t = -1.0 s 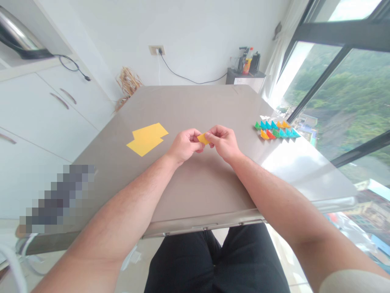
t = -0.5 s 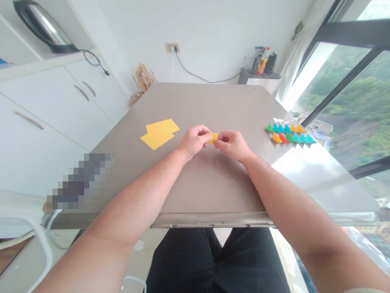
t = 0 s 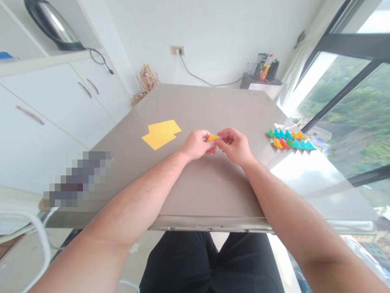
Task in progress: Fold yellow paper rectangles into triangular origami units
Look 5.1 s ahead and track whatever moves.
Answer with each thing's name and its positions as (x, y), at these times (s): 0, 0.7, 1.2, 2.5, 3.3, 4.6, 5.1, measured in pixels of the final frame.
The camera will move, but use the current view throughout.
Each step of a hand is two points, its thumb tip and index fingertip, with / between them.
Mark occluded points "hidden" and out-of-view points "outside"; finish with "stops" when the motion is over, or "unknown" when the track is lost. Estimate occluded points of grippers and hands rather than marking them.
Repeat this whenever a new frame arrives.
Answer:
small folded yellow origami paper: (213, 138) (217, 136) (218, 138) (219, 136) (218, 136) (218, 133) (219, 133)
left hand: (222, 141)/(214, 142) (218, 139)/(218, 130) (221, 139)/(220, 133) (219, 137)/(220, 133) (215, 138)/(216, 135) (220, 136)/(217, 134) (222, 137)/(218, 138)
right hand: (217, 142)/(219, 138) (218, 139)/(222, 134) (219, 140)/(224, 137) (225, 140)/(223, 137) (224, 138)/(223, 137) (218, 137)/(222, 140) (220, 137)/(223, 141)

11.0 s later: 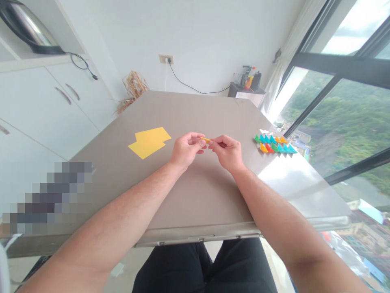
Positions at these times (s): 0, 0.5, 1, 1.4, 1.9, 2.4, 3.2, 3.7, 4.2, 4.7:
right hand: (209, 142)/(210, 145) (205, 146)/(206, 148) (210, 146)/(212, 146) (212, 149)/(202, 146) (208, 145)/(204, 142) (208, 144)/(206, 145) (208, 142)/(211, 146) (207, 141)/(210, 147) (208, 144)/(206, 145) (207, 146)/(203, 146)

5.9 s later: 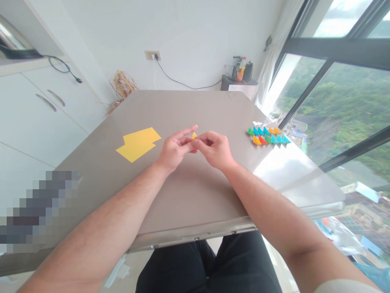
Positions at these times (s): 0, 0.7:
small folded yellow origami paper: (194, 136) (194, 153)
left hand: (199, 143)/(198, 129) (195, 149)/(190, 153)
right hand: (195, 142)/(195, 145) (194, 151)/(197, 153)

